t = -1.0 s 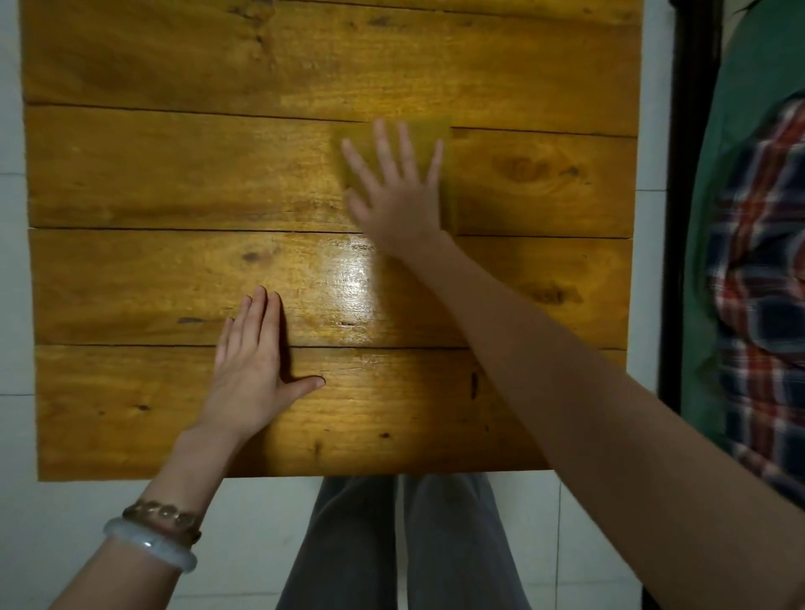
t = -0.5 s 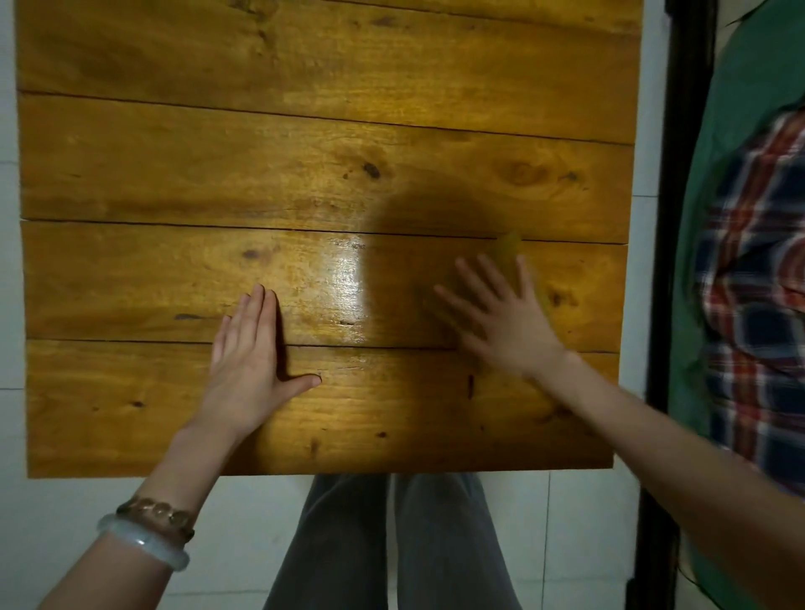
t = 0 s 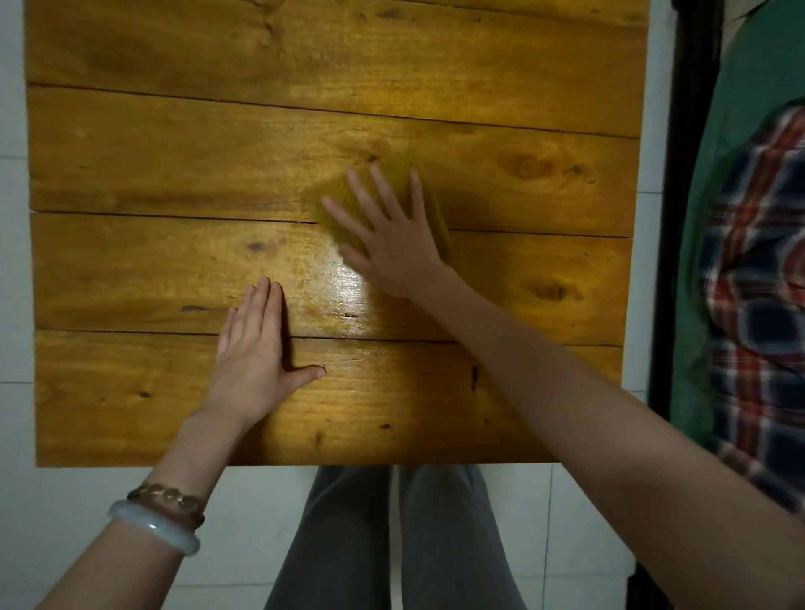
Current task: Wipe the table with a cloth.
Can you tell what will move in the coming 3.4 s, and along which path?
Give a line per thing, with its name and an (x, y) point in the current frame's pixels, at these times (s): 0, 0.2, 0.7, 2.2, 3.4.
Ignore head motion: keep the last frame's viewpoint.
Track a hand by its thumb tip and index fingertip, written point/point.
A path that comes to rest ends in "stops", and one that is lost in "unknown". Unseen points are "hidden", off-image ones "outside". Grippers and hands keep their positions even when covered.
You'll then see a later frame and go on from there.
yellow mesh cloth: (381, 216) (405, 291) (460, 317) (413, 273) outside
left hand: (327, 373)/(274, 281) (326, 374)/(274, 282) (327, 372)/(272, 281) (383, 267)/(359, 252) outside
right hand: (339, 245)/(332, 200) (385, 332)/(358, 296) (415, 312)/(428, 272) (464, 257)/(470, 252) outside

